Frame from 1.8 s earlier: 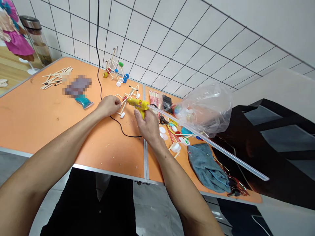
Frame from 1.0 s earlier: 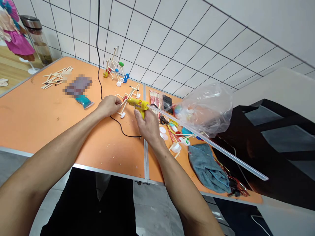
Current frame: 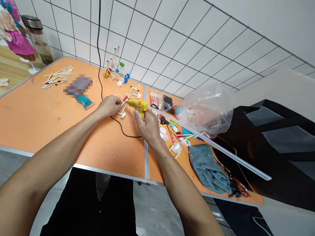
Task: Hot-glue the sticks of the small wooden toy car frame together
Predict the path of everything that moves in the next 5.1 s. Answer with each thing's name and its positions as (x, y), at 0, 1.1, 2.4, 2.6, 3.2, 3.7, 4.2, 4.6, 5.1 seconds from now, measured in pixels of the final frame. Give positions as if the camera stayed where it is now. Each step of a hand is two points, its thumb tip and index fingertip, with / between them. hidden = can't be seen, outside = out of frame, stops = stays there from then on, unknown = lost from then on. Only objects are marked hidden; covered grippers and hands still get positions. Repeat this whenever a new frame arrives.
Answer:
yellow hot glue gun: (139, 106) (141, 105) (140, 107) (141, 106) (141, 104) (141, 104) (142, 104) (141, 105) (150, 104)
right hand: (132, 109)/(132, 110) (134, 107)/(133, 106) (133, 109)/(131, 108) (134, 109)/(133, 108) (135, 107)/(135, 108) (134, 107)/(136, 109) (135, 107)/(136, 110) (134, 108)/(134, 110) (145, 104)/(140, 109)

